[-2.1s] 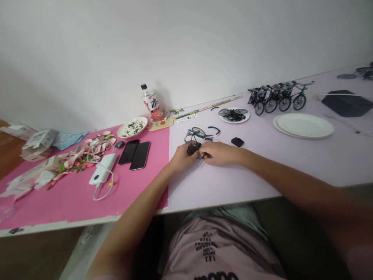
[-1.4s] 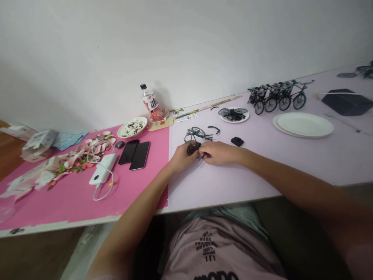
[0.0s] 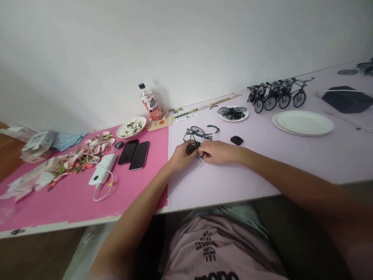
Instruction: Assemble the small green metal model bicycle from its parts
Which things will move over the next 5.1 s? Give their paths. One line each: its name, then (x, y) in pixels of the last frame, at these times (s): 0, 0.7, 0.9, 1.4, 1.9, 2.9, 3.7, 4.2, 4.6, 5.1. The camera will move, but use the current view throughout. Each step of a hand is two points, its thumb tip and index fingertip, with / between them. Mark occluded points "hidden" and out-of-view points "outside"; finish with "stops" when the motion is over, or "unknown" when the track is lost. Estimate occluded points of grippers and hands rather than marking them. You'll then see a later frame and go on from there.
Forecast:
small thin metal screwdriver: (202, 156) (203, 155) (203, 155) (203, 152) (206, 125) (204, 134) (203, 136) hidden hidden hidden
right hand: (205, 158)/(205, 159) (205, 158)/(205, 159) (205, 158)/(206, 158) (197, 160)/(205, 157) (199, 133)/(205, 136) (198, 138)/(205, 145) (198, 150)/(200, 144) (201, 153)/(200, 143) (201, 150)/(199, 142) (201, 149)/(199, 142)

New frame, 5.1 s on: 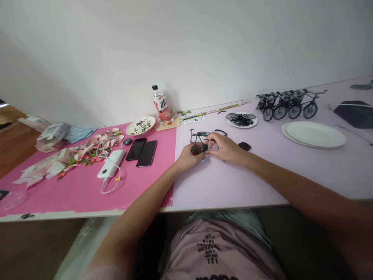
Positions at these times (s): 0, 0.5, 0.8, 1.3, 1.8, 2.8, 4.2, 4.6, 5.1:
small thin metal screwdriver: hidden (212, 140) (228, 119) (234, 117) (218, 150) (215, 154) (215, 142) (214, 145) (214, 139)
right hand: (208, 152)/(207, 145) (206, 143)/(209, 144) (224, 125)/(218, 133) (227, 120)/(222, 124) (212, 156)/(209, 158) (213, 160)/(208, 162) (208, 146)/(207, 146) (206, 146)/(206, 146) (204, 145)/(206, 145)

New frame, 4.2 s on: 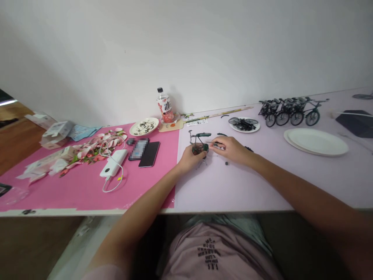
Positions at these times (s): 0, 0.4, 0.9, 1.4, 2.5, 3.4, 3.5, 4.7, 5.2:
small thin metal screwdriver: (218, 145) (217, 148) (217, 143) (217, 141) (218, 137) (218, 140) (218, 140) (217, 144) (216, 145)
right hand: (211, 149)/(209, 149) (209, 148)/(208, 149) (207, 148)/(208, 148) (208, 147)/(206, 145) (207, 148)/(218, 145) (209, 142)/(212, 145) (209, 142)/(211, 145) (213, 143)/(214, 147) (212, 144)/(213, 148)

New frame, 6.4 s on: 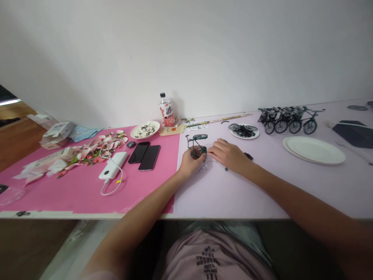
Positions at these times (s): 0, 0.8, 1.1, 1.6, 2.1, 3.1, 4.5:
small thin metal screwdriver: (212, 152) (212, 151) (212, 152) (212, 152) (211, 152) (212, 152) (219, 142)
right hand: (210, 152)/(210, 156) (211, 152)/(210, 152) (210, 151)/(213, 153) (212, 153)/(213, 153) (211, 153)/(213, 152) (210, 153)/(213, 154) (217, 152)/(221, 150)

